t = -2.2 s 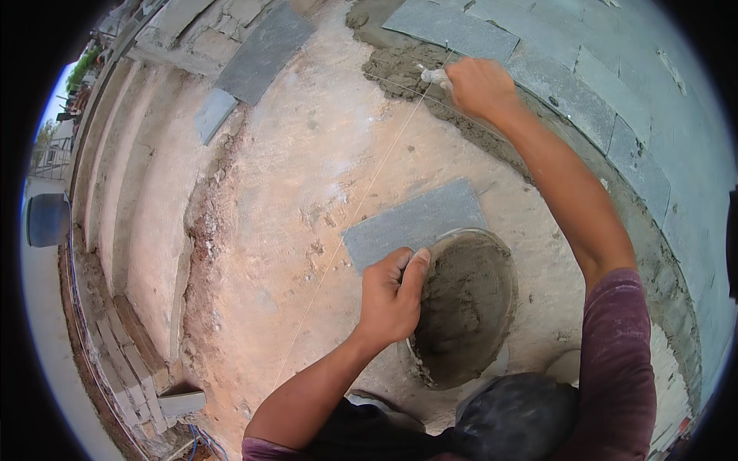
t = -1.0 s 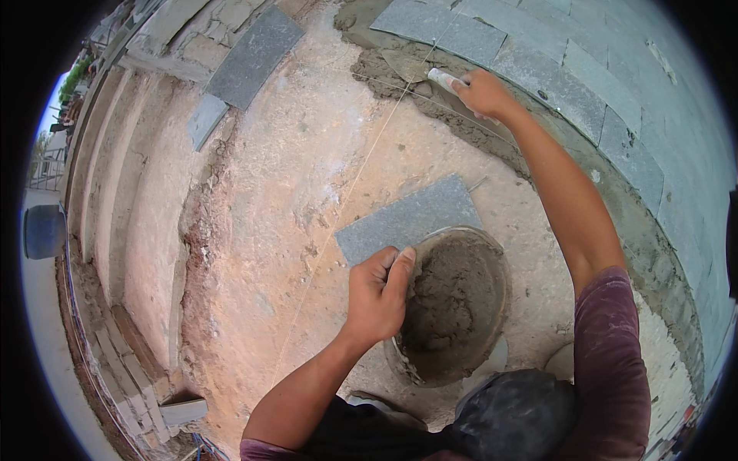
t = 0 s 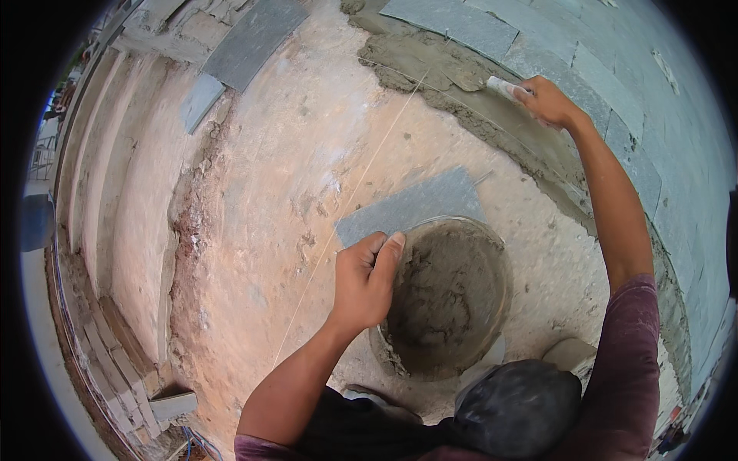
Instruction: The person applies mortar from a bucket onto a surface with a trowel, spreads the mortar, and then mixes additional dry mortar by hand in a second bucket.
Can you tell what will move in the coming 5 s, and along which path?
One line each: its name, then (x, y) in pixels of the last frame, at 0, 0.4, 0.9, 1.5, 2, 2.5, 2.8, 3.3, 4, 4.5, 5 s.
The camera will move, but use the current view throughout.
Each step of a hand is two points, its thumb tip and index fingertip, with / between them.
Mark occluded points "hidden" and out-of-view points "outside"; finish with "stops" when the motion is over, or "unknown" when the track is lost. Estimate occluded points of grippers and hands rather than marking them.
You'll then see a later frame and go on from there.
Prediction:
trowel with pale wooden handle: (482, 81) (450, 86) (460, 91) (409, 49) (416, 42) (440, 57) (527, 97) (496, 246) (516, 249) (436, 21) (420, 53)
left hand: (399, 238)/(386, 271) (408, 245)/(393, 276) (417, 241)/(401, 273) (404, 247)/(392, 278) (387, 247)/(377, 278) (396, 243)/(384, 275) (392, 225)/(384, 260) (400, 213)/(393, 248) (391, 222)/(384, 255) (394, 233)/(384, 267) (399, 237)/(387, 273)
right hand: (510, 89)/(523, 103) (484, 98)/(496, 102) (499, 104)/(506, 103) (428, 53)/(442, 53) (438, 49)/(454, 53) (468, 54)/(486, 53) (585, 133)/(588, 105) (531, 269)/(536, 248) (558, 267)/(554, 260) (462, 44)/(478, 41) (436, 64)/(452, 78)

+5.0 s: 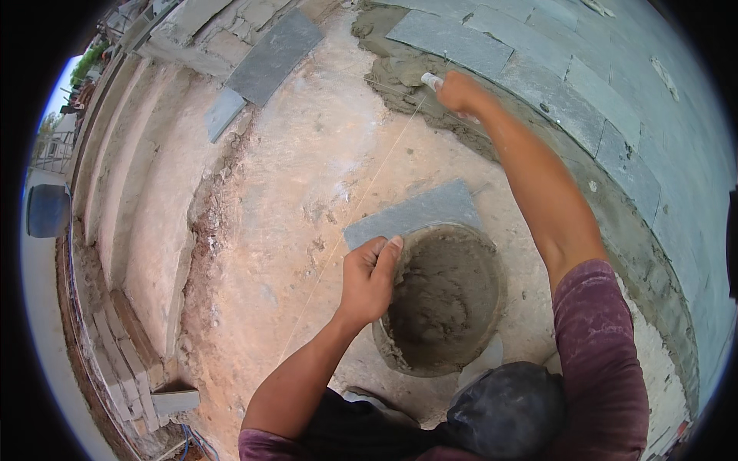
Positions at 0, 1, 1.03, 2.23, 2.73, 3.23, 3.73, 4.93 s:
trowel with pale wooden handle: (422, 77) (438, 65) (438, 67) (463, 90) (431, 95) (465, 108) (422, 84) (543, 139)
left hand: (397, 240)/(386, 272) (391, 230)/(379, 263) (391, 230)/(379, 263) (392, 230)/(380, 262) (389, 229)/(377, 262) (391, 228)/(378, 259) (396, 226)/(383, 258) (384, 234)/(372, 265)
right hand: (437, 88)/(451, 100) (458, 72)/(472, 77) (458, 76)/(471, 81) (486, 101)/(494, 108) (461, 100)/(469, 99) (490, 114)/(497, 117) (443, 92)/(455, 98) (568, 156)/(573, 154)

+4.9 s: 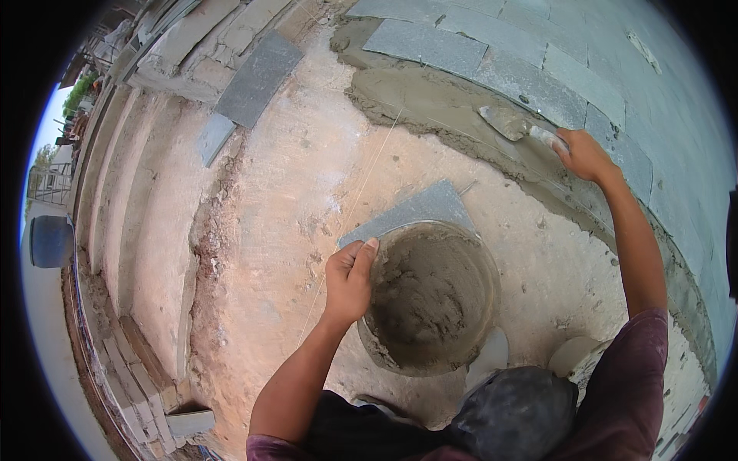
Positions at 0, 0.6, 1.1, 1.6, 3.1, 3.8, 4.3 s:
trowel with pale wooden handle: (525, 129) (480, 237) (465, 319) (488, 274) (366, 82) (365, 79) (488, 153)
gray mortar bucket: (429, 298) (436, 294) (437, 297) (428, 289) (427, 285) (429, 278) (451, 275)
left hand: (372, 240)/(364, 271) (386, 223)/(383, 253) (397, 224)/(388, 256) (373, 224)/(373, 254) (372, 236)/(370, 268) (367, 232)/(367, 265) (369, 213)/(378, 234)
right hand: (552, 142)/(557, 140) (518, 260)/(518, 234) (484, 330)/(493, 325) (524, 293)/(521, 285) (385, 78)/(398, 82) (388, 82)/(396, 86) (537, 172)/(532, 159)

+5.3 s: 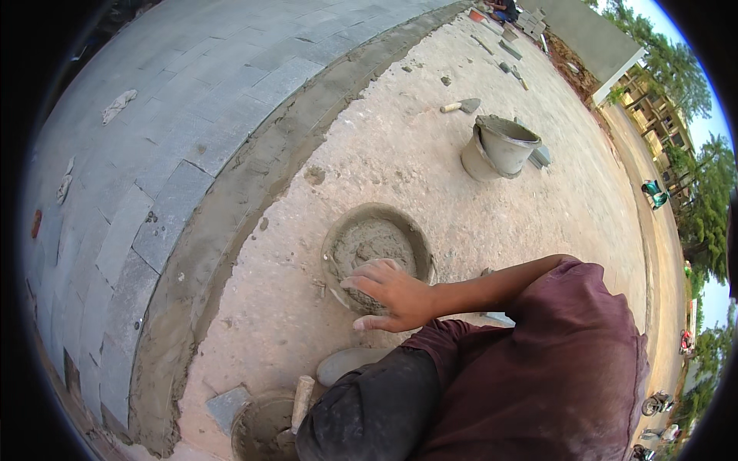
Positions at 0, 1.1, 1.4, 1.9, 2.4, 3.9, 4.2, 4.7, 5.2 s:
gray mortar bucket: (265, 429) (284, 422) (273, 399) (274, 400) (274, 400) (274, 400) (274, 400) hidden hidden
gray mortar bucket: (376, 256) (376, 256) (376, 256) (376, 256) (381, 271) hidden hidden hidden (627, 156)
left hand: outside outside (257, 441)/(271, 440) outside/(290, 459) outside (598, 262)/(580, 258) (600, 178)/(588, 175) (591, 107)/(585, 105) (568, 83)/(563, 82)
right hand: (360, 324)/(348, 284) (246, 372)/(262, 361) (255, 363)/(253, 335) (384, 319)/(383, 288) (419, 286)/(433, 282) (655, 315)/(646, 318) (657, 281)/(649, 283) (645, 224)/(639, 225) (634, 162)/(630, 164)

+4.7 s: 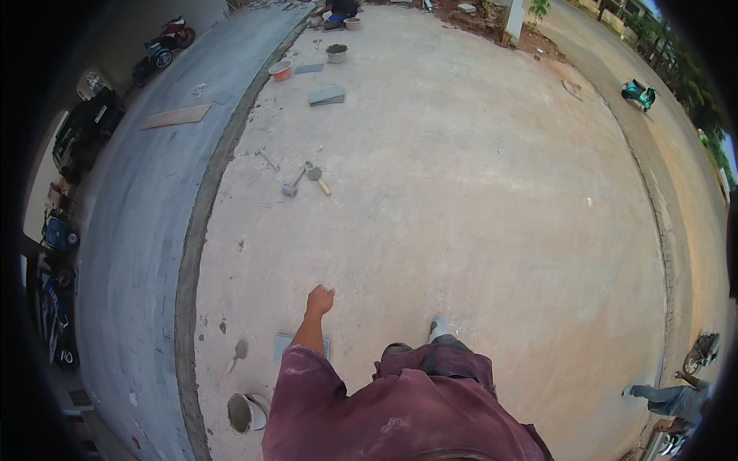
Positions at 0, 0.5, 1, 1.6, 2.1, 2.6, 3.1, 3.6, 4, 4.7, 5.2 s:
gray mortar bucket: hidden (519, 231) (477, 120) (439, 53) (425, 37) (389, 18) (344, 22) (323, 33) stops
left hand: (338, 291)/(330, 292) (353, 182)/(346, 187) (338, 103)/(332, 108) (333, 61)/(329, 65) (340, 37)/(338, 41) (344, 32)/(344, 34) (335, 21)/(336, 23) (351, 9)/(353, 10) (353, 13)/(356, 13) (298, 76)/(305, 82) (299, 70)/(300, 70)
right hand: (509, 392)/(502, 389) (536, 240)/(530, 241) (486, 131)/(481, 134) (449, 48)/(448, 52) (431, 32)/(429, 35) (387, 13)/(388, 16) (346, 15)/(348, 14) (325, 25)/(326, 26) (330, 26)/(329, 27) (324, 33)/(324, 34) (318, 31)/(319, 33)

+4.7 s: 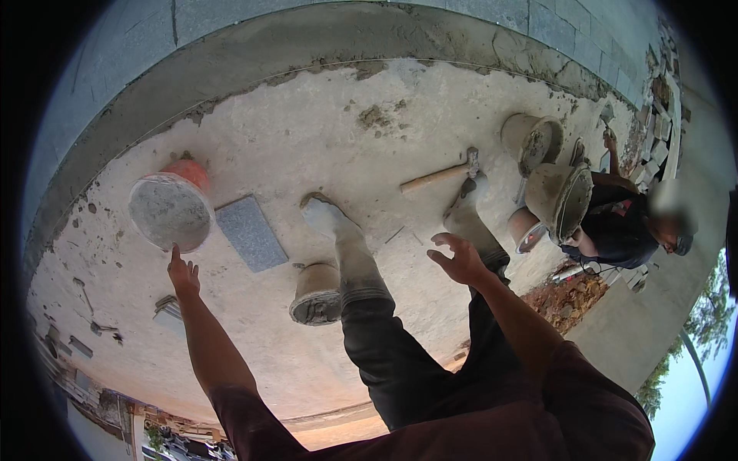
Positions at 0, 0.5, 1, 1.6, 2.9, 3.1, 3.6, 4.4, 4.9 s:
orange bucket of dry cement: (172, 209) (183, 192) (448, 227) (558, 219) (531, 122) (531, 122) (523, 122) (531, 127) (530, 123)
left hand: (175, 242)/(180, 251) (192, 232)/(196, 231) (389, 278)/(376, 267) (496, 254)/(487, 247) (477, 173)/(467, 172) (477, 171)/(465, 169) (471, 173)/(461, 169) (476, 175)/(467, 172) (477, 175)/(465, 170)
right hand: (433, 252)/(438, 239) (435, 247)/(439, 238) (424, 250)/(435, 211) (497, 238)/(491, 225) (543, 71)/(543, 70) (521, 60)/(519, 57) (571, 79)/(569, 83) (526, 53)/(524, 52) (521, 72)/(521, 71)

